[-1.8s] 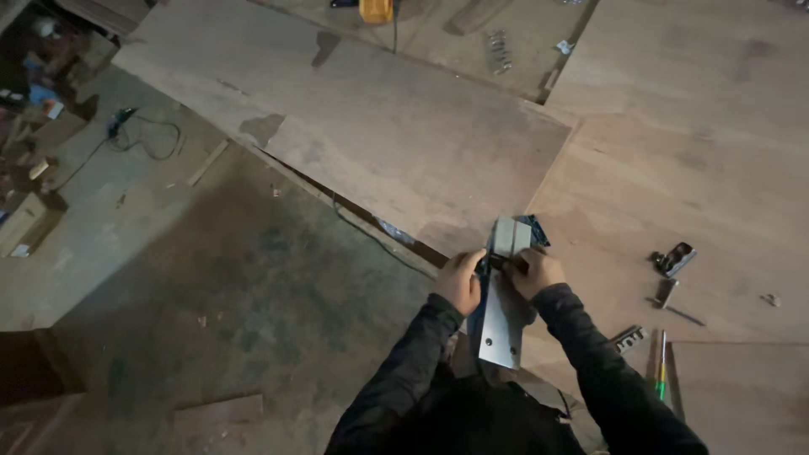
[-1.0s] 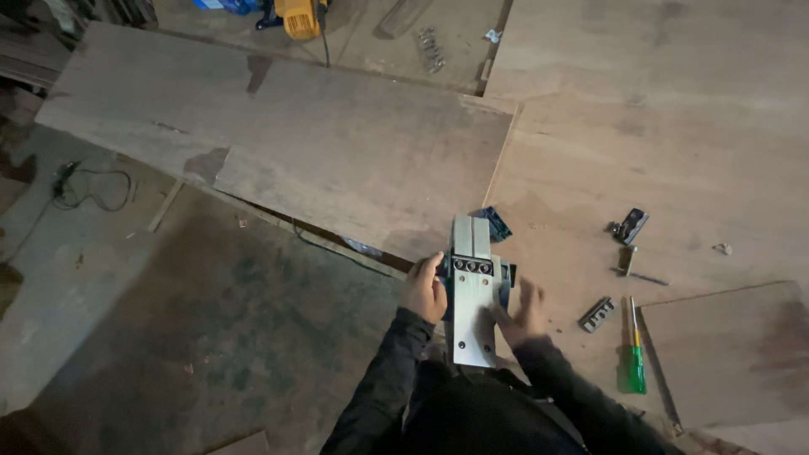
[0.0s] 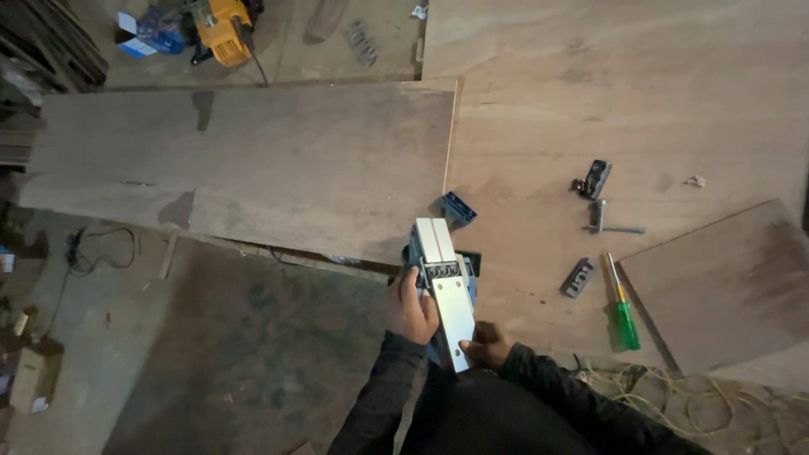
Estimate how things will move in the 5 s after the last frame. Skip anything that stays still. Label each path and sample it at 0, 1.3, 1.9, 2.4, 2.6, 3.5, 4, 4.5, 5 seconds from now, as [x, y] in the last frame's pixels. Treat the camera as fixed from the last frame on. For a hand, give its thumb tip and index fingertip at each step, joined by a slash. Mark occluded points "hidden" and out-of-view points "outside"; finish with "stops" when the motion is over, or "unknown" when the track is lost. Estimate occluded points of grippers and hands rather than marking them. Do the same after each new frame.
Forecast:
blue and silver electric planer: [442, 289] [441, 297] [449, 287] [456, 289] [463, 291] stops
black plastic cover: [471, 263] [488, 253] [537, 233] stops
metal T-handle socket wrench: [608, 226] [608, 226] [603, 220] [618, 209] [628, 215] [534, 266] [528, 262] [528, 267] [488, 264]
left hand: [426, 289]/[415, 262] [430, 307]/[410, 293] [443, 300]/[417, 289] [445, 292]/[395, 276] [445, 271]/[392, 248] [454, 271]/[429, 249] stops
right hand: [445, 336]/[449, 335] [494, 260]/[496, 237] [603, 225]/[603, 206] [614, 201]/[612, 191] [611, 226]/[622, 216] [539, 268]/[533, 253] [529, 259]/[528, 247] [530, 266]/[524, 252] [495, 263]/[489, 255]

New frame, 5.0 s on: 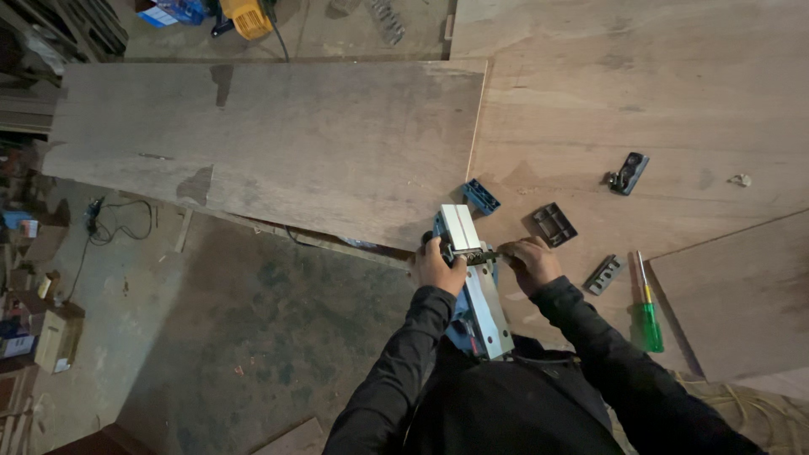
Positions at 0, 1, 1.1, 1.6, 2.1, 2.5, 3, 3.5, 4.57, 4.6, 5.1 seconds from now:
right hand: [501, 253]/[495, 245] [497, 250]/[492, 246] [497, 252]/[491, 242] [497, 248]/[492, 232] [489, 256]/[478, 243] [487, 250]/[483, 233] [488, 257]/[485, 247] [493, 255]/[487, 245] [494, 248]/[498, 233] [494, 248]/[497, 235] [496, 254]/[488, 244]

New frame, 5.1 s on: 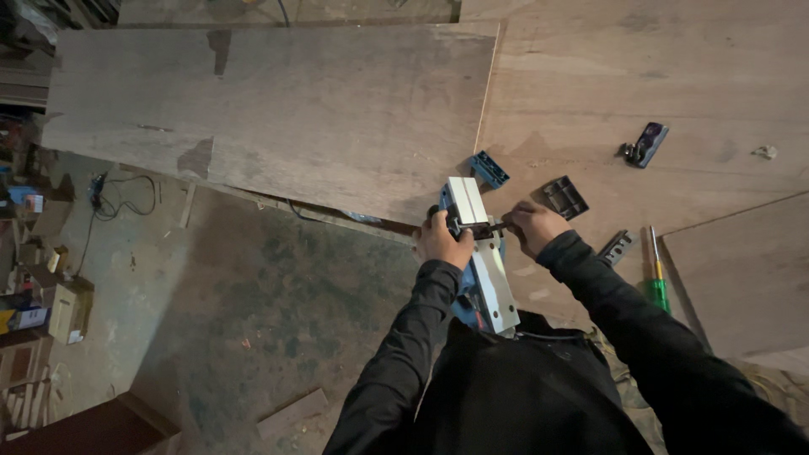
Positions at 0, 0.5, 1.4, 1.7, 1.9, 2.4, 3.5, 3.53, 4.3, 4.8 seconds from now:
right hand: [505, 225]/[497, 214] [497, 215]/[501, 205] [506, 220]/[503, 212] [503, 228]/[491, 217] [497, 228]/[488, 221] [496, 222]/[492, 215] [495, 223]/[499, 205] [495, 225]/[497, 209] [487, 230]/[491, 223] [484, 215]/[492, 214]

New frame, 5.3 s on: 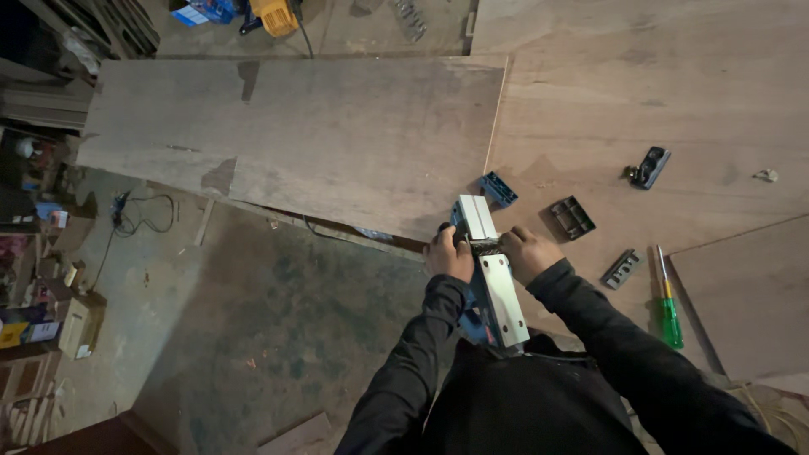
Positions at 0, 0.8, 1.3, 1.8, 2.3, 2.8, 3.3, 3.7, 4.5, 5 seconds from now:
blue and silver electric planer: [488, 269] [487, 269] [488, 268] [489, 267] [492, 249] [490, 233] [493, 237] [498, 253] [505, 259] [505, 262]
metal T-handle socket wrench: [497, 244] [492, 243] [500, 249] [505, 242] [506, 241] [507, 234] [508, 227] [511, 228] [523, 227] [508, 234]
left hand: [466, 233]/[455, 214] [464, 237]/[454, 220] [466, 234]/[456, 217] [472, 214]/[458, 197] [478, 219]/[464, 202] [484, 206]/[471, 191] [480, 203]/[469, 190] [477, 216]/[468, 204] [490, 227]/[470, 208] [479, 227]/[471, 211]
right hand: [499, 247]/[499, 236] [495, 252]/[491, 242] [499, 235]/[498, 234] [489, 242]/[482, 230] [494, 236]/[485, 221] [492, 215]/[499, 194] [500, 234]/[493, 216] [493, 222]/[490, 197] [521, 209]/[518, 210] [516, 242]/[507, 228]

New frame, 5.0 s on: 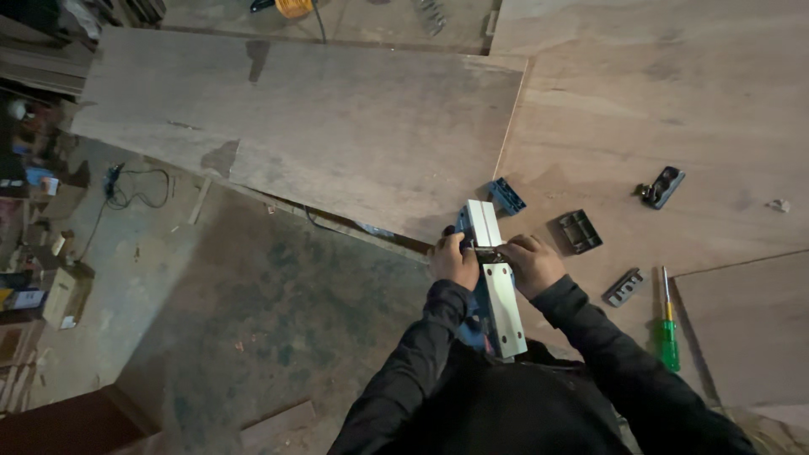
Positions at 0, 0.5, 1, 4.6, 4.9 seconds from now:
blue and silver electric planer: [492, 277] [493, 277] [493, 274] [483, 208] [506, 277]
left hand: [470, 242]/[464, 226] [471, 242]/[465, 226] [483, 251]/[468, 222] [455, 223]/[430, 203] [502, 269]/[484, 240]

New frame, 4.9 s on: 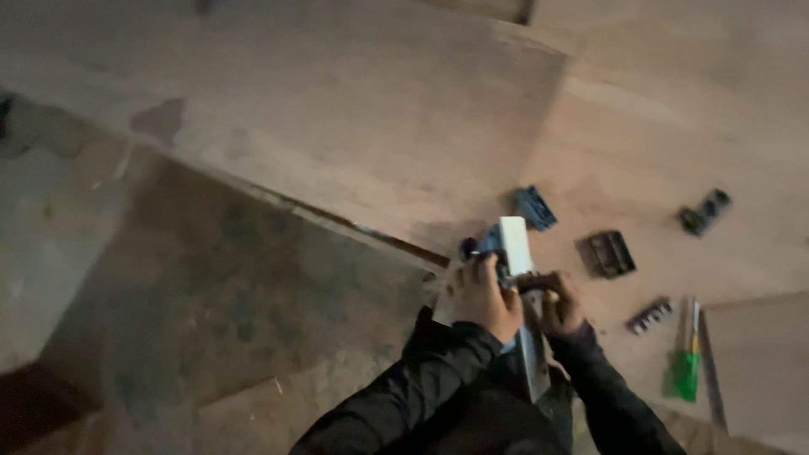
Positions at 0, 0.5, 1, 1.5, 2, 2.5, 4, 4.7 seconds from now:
blue and silver electric planer: [517, 303] [520, 273] [512, 303] [517, 307] [517, 305] [517, 304] [508, 308] [511, 308]
metal T-handle socket wrench: [531, 282] [534, 270] [534, 285] [547, 287] [539, 285] [543, 286] [535, 286] [532, 284]
right hand: [544, 281]/[528, 275] [547, 252]/[540, 259] [544, 274]/[538, 268] [547, 292]/[546, 284] [547, 297]/[540, 282] [546, 290]/[537, 278] [537, 294]/[532, 282] [531, 300]/[526, 275]

